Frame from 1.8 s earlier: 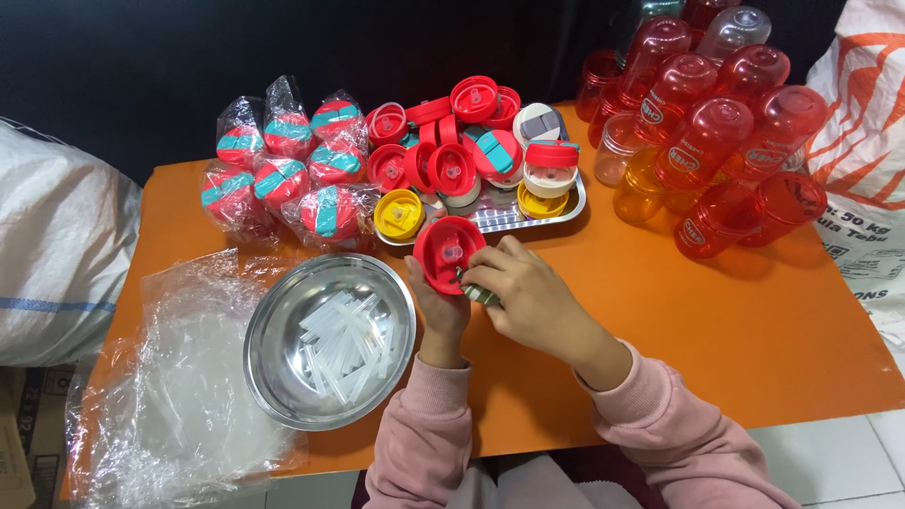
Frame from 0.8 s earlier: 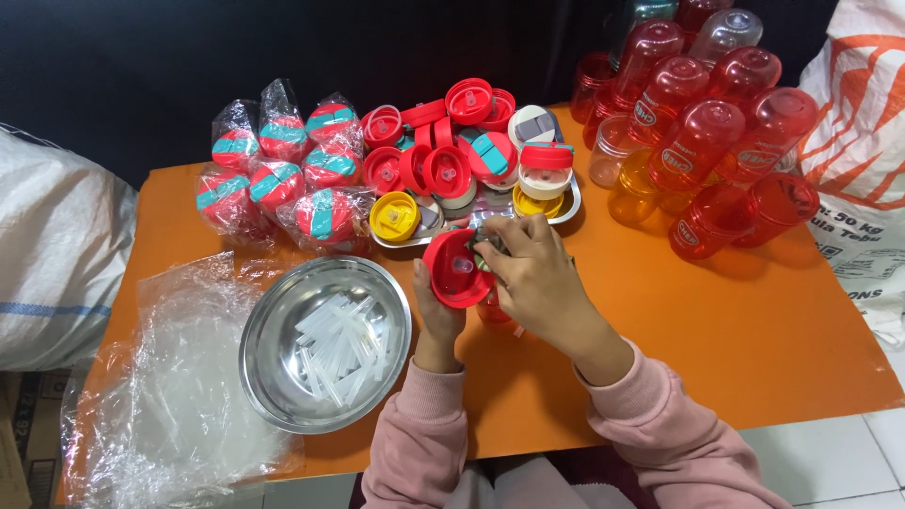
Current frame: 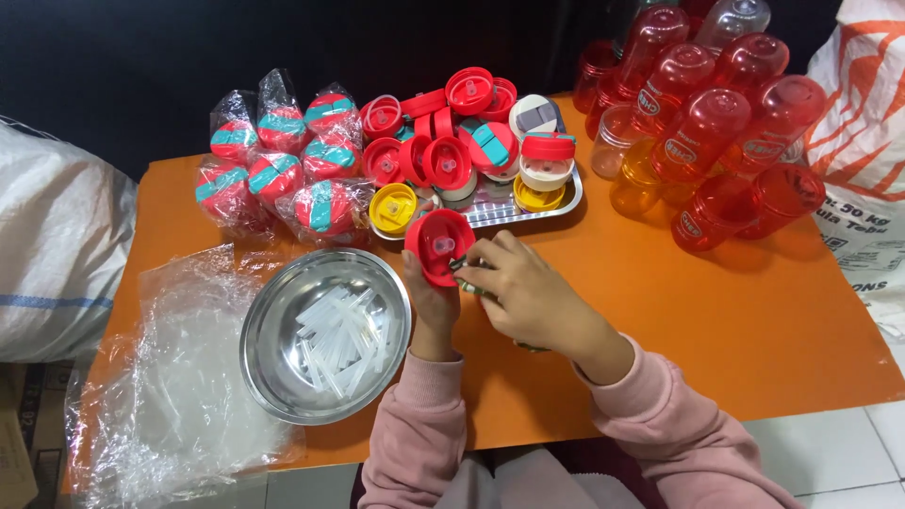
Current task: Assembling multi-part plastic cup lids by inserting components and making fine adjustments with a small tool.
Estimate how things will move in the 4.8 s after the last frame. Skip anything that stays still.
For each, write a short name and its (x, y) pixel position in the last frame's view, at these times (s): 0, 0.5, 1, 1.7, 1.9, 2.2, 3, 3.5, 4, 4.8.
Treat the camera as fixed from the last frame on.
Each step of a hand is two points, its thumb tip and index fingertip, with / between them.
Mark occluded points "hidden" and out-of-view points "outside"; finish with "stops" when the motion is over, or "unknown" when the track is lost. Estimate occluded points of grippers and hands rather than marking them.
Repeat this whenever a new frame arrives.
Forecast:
red cup lid with teal flip tab: (441, 247) (450, 235) (475, 249) (465, 223) (460, 226) (455, 233) (459, 233) (449, 240) (462, 214) (461, 257)
green and white patterned cloth: (478, 286) (478, 270) (500, 264) (507, 258) (496, 261) (499, 274) (501, 273) (488, 267) (501, 259) (494, 287)
left hand: (396, 246)/(420, 209) (492, 265)/(425, 201) (521, 277)/(464, 220) (494, 250)/(408, 205) (439, 252)/(429, 202) (437, 265)/(423, 208) (507, 264)/(425, 205) (483, 253)/(440, 225) (475, 262)/(415, 208) (461, 290)/(445, 216)
right hand: (483, 295)/(462, 282) (481, 267)/(457, 249) (474, 255)/(469, 239) (492, 252)/(481, 233) (482, 259)/(470, 242) (479, 264)/(469, 248) (480, 250)/(475, 238) (467, 266)/(465, 235) (484, 242)/(485, 230) (470, 261)/(480, 232)

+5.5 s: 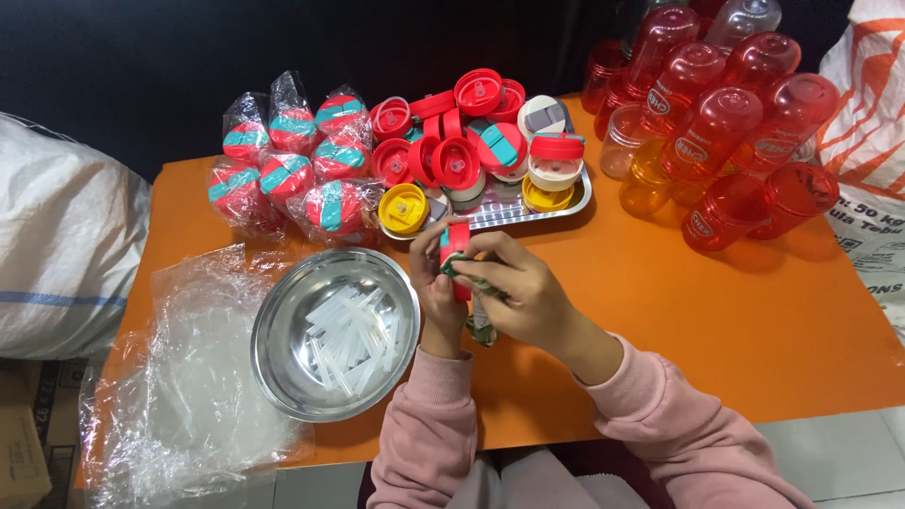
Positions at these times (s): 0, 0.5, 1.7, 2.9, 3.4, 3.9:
red cup lid with teal flip tab: (455, 256) (471, 263) (458, 277) (467, 245) (463, 246) (454, 255)
green and white patterned cloth: (477, 296) (493, 301) (505, 287) (515, 287) (505, 289) (486, 271)
left hand: (444, 279)/(446, 226) (447, 291)/(472, 226) (412, 283)/(468, 243) (463, 262)/(461, 229) (462, 265)/(452, 224) (436, 295)/(423, 219)
right hand: (457, 275)/(452, 268) (482, 263)/(472, 266) (485, 263)/(477, 241) (512, 241)/(486, 230) (507, 248)/(472, 243) (491, 260)/(465, 240)

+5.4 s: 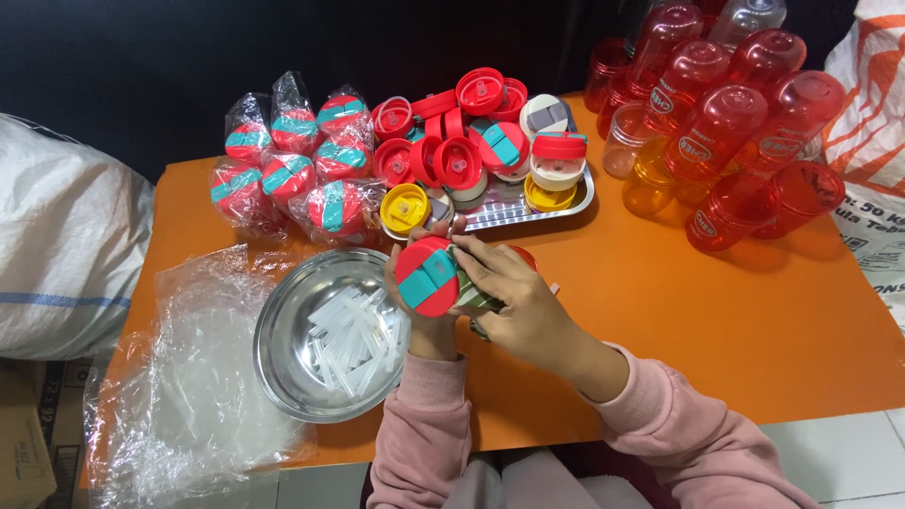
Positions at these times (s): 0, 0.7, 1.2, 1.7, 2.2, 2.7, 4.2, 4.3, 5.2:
red cup lid with teal flip tab: (427, 276) (441, 268) (458, 278) (459, 253) (459, 255) (448, 258) (446, 256) (437, 258) (445, 260)
green and white patterned cloth: (474, 294) (480, 279) (489, 270) (458, 289) (455, 289) (459, 287) (452, 293) (466, 291) (471, 294)
left hand: (396, 249)/(427, 235) (400, 249)/(432, 230) (413, 261)/(447, 243) (413, 259)/(447, 234) (418, 264)/(452, 241) (403, 257)/(427, 236) (404, 253)/(424, 230) (396, 255)/(415, 233) (404, 253)/(424, 231)
right hand: (451, 309)/(450, 252) (473, 281)/(451, 252) (493, 263)/(466, 239) (470, 298)/(431, 284) (458, 305)/(428, 295) (456, 292)/(443, 266) (460, 314)/(429, 301) (471, 304)/(440, 297) (479, 300)/(443, 301)

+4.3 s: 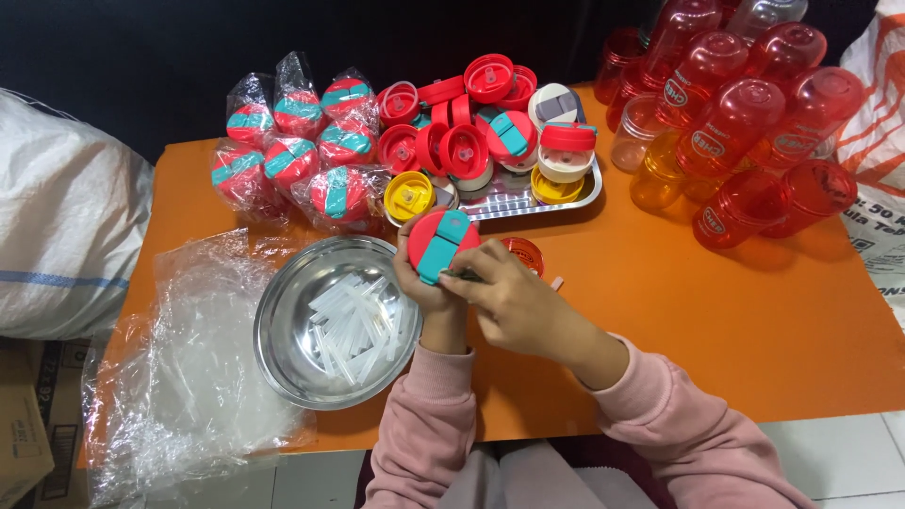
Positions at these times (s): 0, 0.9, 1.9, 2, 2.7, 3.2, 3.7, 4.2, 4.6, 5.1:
red cup lid with teal flip tab: (443, 246) (450, 248) (459, 256) (464, 261) (461, 233) (453, 242) (457, 244) (469, 255) (456, 244) (445, 245)
green and white patterned cloth: (472, 280) (477, 283) (499, 299) (490, 259) (499, 286) (497, 317) (500, 315) (503, 313) (508, 281) (458, 276)
left hand: (401, 241)/(421, 220) (410, 240)/(431, 218) (415, 243)/(444, 220) (424, 242)/(455, 221) (412, 234)/(433, 207) (426, 252)/(432, 220) (449, 232)/(436, 220) (466, 266)/(450, 225) (413, 250)/(427, 223) (402, 277)/(404, 235)
right hand: (477, 294)/(446, 286) (485, 290)/(449, 289) (505, 256)/(469, 242) (506, 251)/(472, 238) (465, 272)/(454, 235) (453, 286)/(450, 236) (470, 262)/(456, 245) (492, 235)/(480, 234) (527, 227)/(505, 188) (456, 274)/(446, 273)

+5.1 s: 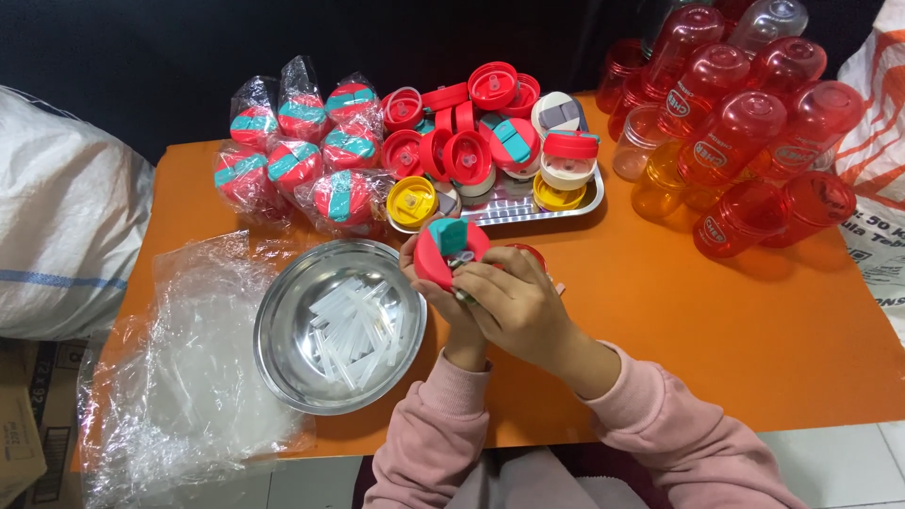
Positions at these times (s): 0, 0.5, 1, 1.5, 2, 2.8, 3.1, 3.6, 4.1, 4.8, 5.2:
green and white patterned cloth: (465, 286) (489, 282) (473, 289) (470, 284) (471, 298) (479, 298) (484, 316) (502, 343) (490, 305) (514, 348) (497, 320)
left hand: (408, 285)/(410, 243) (413, 284)/(410, 250) (407, 285)/(404, 250) (408, 288)/(404, 253) (404, 287)/(409, 250) (410, 272)/(421, 242) (413, 276)/(424, 243) (419, 277)/(431, 241) (437, 279)/(441, 244) (427, 275)/(440, 238) (409, 266)/(422, 237)
right hand: (464, 283)/(454, 283) (483, 277)/(461, 268) (478, 283)/(457, 277) (481, 302)/(463, 273) (483, 306)/(451, 274) (491, 304)/(466, 287) (484, 309)/(458, 290) (484, 312)/(453, 295) (501, 313)/(485, 294) (498, 320)/(478, 301) (495, 313)/(470, 284)

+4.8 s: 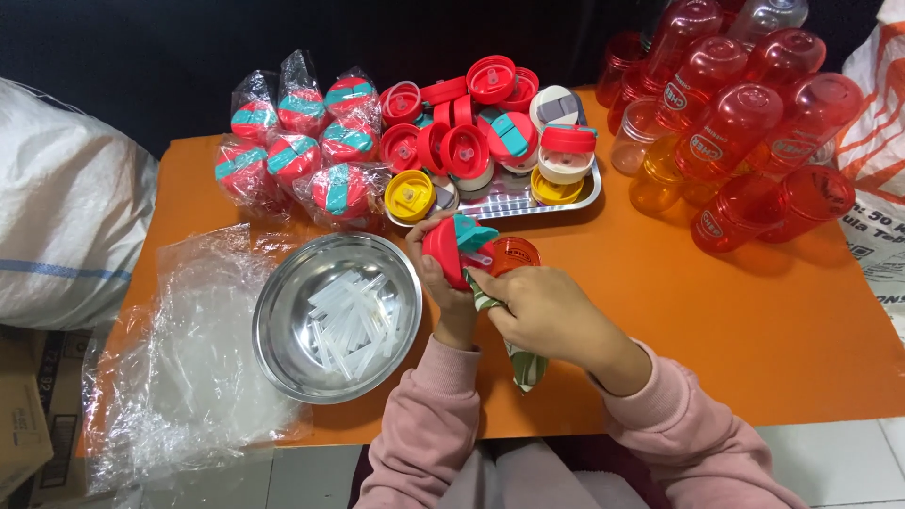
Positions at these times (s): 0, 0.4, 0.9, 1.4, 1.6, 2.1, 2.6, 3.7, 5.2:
red cup lid with teal flip tab: (454, 250) (449, 245) (462, 240) (473, 237) stops
green and white patterned cloth: (509, 336) (493, 309) (525, 296) (529, 303) (545, 281) (525, 261) stops
left hand: (423, 263)/(437, 228) (406, 255)/(419, 226) (410, 242)/(442, 210) (472, 233)/(453, 204) (466, 233)/(444, 209) (489, 246)/(450, 214) (495, 249)/(455, 212) (497, 250)/(448, 219) (489, 249)/(448, 218)
right hand: (493, 308)/(475, 290) (490, 302)/(466, 273) (518, 267)/(484, 234) (523, 285)/(483, 247) (516, 248)/(502, 215) (505, 238)/(500, 223) (513, 240)/(508, 205) (502, 235)/(505, 232) (490, 240)/(493, 212)

